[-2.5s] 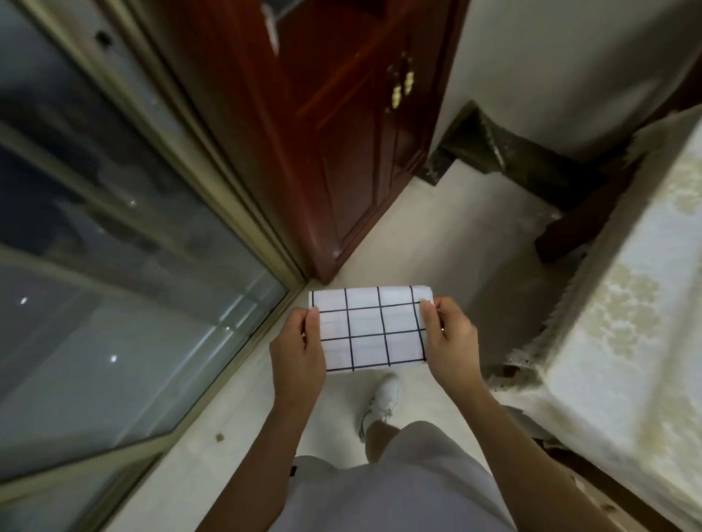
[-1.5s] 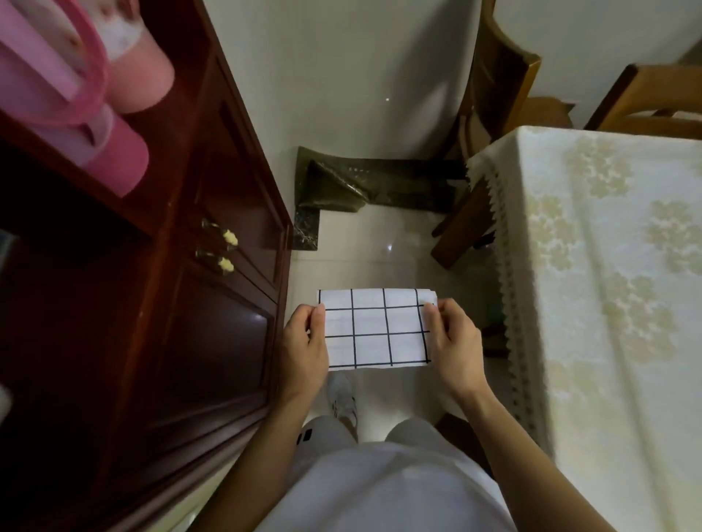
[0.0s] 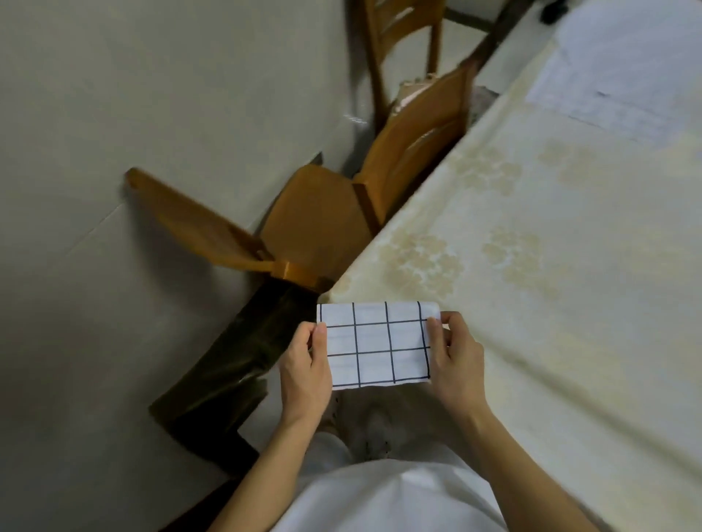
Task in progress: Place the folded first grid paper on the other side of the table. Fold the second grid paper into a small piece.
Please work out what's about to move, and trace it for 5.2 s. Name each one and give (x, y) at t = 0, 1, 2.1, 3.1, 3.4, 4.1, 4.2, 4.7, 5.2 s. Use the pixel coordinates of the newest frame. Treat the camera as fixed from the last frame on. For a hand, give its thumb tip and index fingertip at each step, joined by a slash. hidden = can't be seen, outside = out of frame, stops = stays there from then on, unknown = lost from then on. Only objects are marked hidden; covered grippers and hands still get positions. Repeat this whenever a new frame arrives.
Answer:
white grid paper: (377, 344) (432, 318) (431, 309) (434, 308) (434, 308) (434, 308) (434, 308) (434, 308) hidden
left hand: (323, 329)/(330, 338) (406, 272)/(403, 275) (419, 257)/(416, 245) (435, 294)/(442, 277) (440, 301)/(452, 286) (563, 443)/(580, 433) (601, 493)/(615, 478) outside outside
right hand: (434, 319)/(428, 325) (486, 319)/(482, 325) (495, 301)/(508, 297) (473, 341)/(508, 324) (483, 354)/(518, 340) outside outside outside outside

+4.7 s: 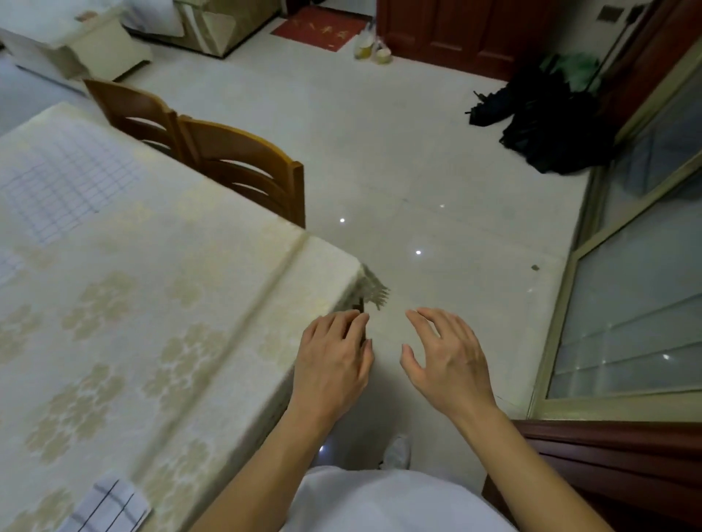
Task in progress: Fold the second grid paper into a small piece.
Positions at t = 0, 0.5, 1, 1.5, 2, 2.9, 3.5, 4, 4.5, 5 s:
left hand: (366, 343)/(360, 321) (437, 274)/(431, 259) (438, 177)/(431, 168) (423, 133)/(413, 128) (417, 78)/(404, 78) (335, 76)/(322, 78) (253, 70)/(242, 75) (209, 48)/(198, 52) (155, 32)/(146, 41) (90, 66)/(82, 78)
right hand: (409, 350)/(416, 318) (475, 289)/(482, 267) (459, 185)/(462, 170) (444, 139)/(444, 125) (441, 74)/(435, 67) (352, 70)/(343, 62) (263, 51)/(257, 56) (212, 29)/(207, 36) (167, 37)/(154, 33) (94, 61)/(81, 62)

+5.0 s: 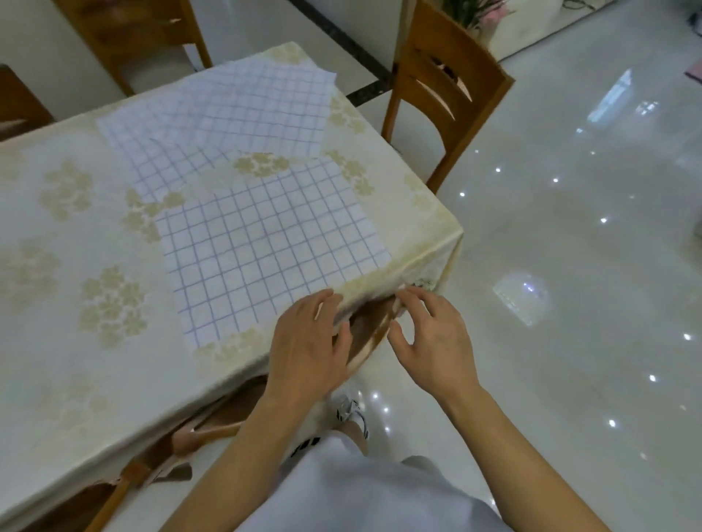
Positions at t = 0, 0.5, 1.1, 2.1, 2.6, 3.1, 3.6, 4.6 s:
white grid paper: (270, 248) (270, 248) (269, 236) (269, 253) (275, 261) (269, 257) (275, 262) (264, 258)
left hand: (341, 322)/(334, 301) (274, 273)/(269, 260) (284, 304)/(273, 268) (296, 329)/(284, 298) (289, 341)/(286, 308) (256, 352)/(256, 313) (249, 354)/(256, 321) (191, 262)/(193, 262)
right hand: (397, 324)/(404, 298) (335, 256)/(335, 236) (311, 279)/(298, 260) (328, 309)/(303, 289) (331, 304)/(311, 297) (351, 280)/(330, 275) (376, 285)/(350, 279) (293, 206)/(285, 203)

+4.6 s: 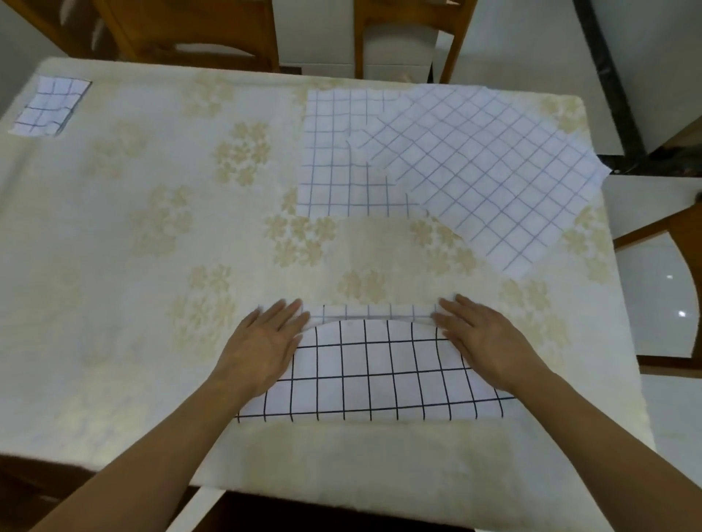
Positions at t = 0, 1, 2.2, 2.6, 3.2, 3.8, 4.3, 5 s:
white grid paper: (373, 364) (374, 354) (377, 353) (376, 352) (374, 346) (353, 362) (341, 352) (325, 358)
left hand: (296, 335)/(300, 320) (321, 350)/(313, 314) (324, 350)/(316, 311) (326, 347)/(321, 307) (272, 370)/(251, 340) (244, 394)/(231, 383) (246, 381)/(229, 383) (237, 377)/(227, 371)
right hand: (449, 336)/(440, 318) (434, 343)/(446, 304) (446, 357)/(474, 314) (452, 355)/(475, 314) (418, 357)/(415, 320) (277, 348)/(256, 341) (255, 343)/(240, 343) (235, 359)/(230, 355)

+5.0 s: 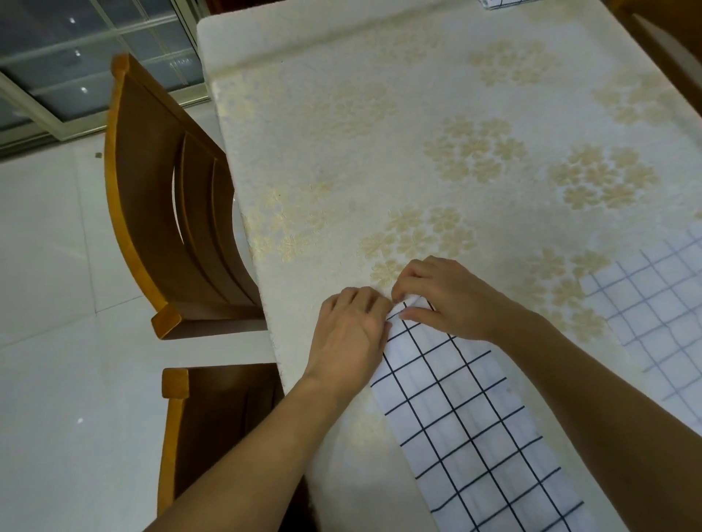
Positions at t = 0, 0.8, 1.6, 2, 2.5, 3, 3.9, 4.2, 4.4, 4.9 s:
white grid paper: (461, 422) (428, 387) (428, 410) (451, 469) outside (452, 499) (451, 506) (449, 504) (446, 508) (450, 498)
left hand: (383, 325)/(383, 312) (343, 296)/(359, 271) (338, 302)/(368, 257) (346, 386)/(381, 327) outside/(444, 490) outside (437, 456)/(418, 391) (433, 458)/(412, 390) (439, 495)/(414, 418) outside/(436, 454)
right hand: (400, 314)/(397, 304) (389, 275)/(385, 273) (419, 302)/(396, 275) (447, 346)/(414, 313) (515, 508)/(473, 468) outside (432, 439)/(442, 383) (429, 443)/(447, 378) (436, 453)/(457, 393) (458, 503)/(489, 440)

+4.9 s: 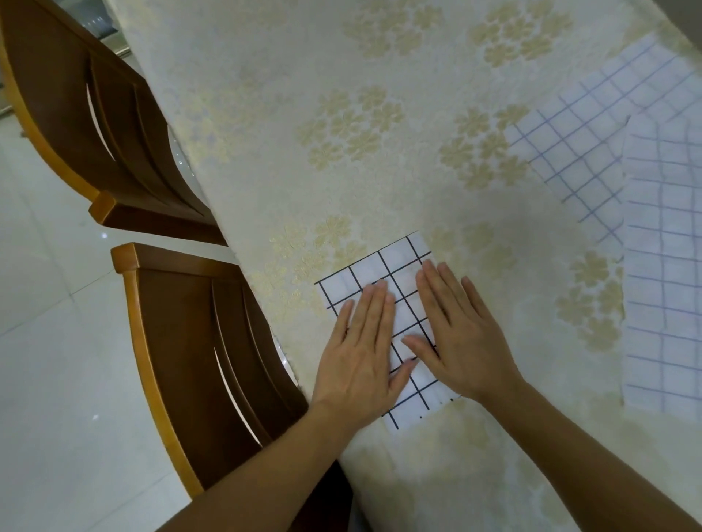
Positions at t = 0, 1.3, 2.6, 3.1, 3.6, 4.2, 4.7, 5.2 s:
white grid paper: (401, 327) (410, 330) (392, 294) (384, 285) (391, 302) stops
left hand: (415, 354)/(385, 295) (352, 276)/(349, 262) (326, 257)/(342, 236) (337, 230)/(363, 205) (332, 298)/(365, 243) (374, 376)/(383, 341) (393, 308)/(373, 260) (384, 322)/(362, 270)
right hand: (409, 330)/(429, 275) (383, 257)/(379, 250) (378, 226)/(369, 221) (382, 233)/(364, 222) (423, 281)/(388, 247) (437, 341)/(410, 315) (392, 296)/(393, 252) (404, 302)/(419, 249)

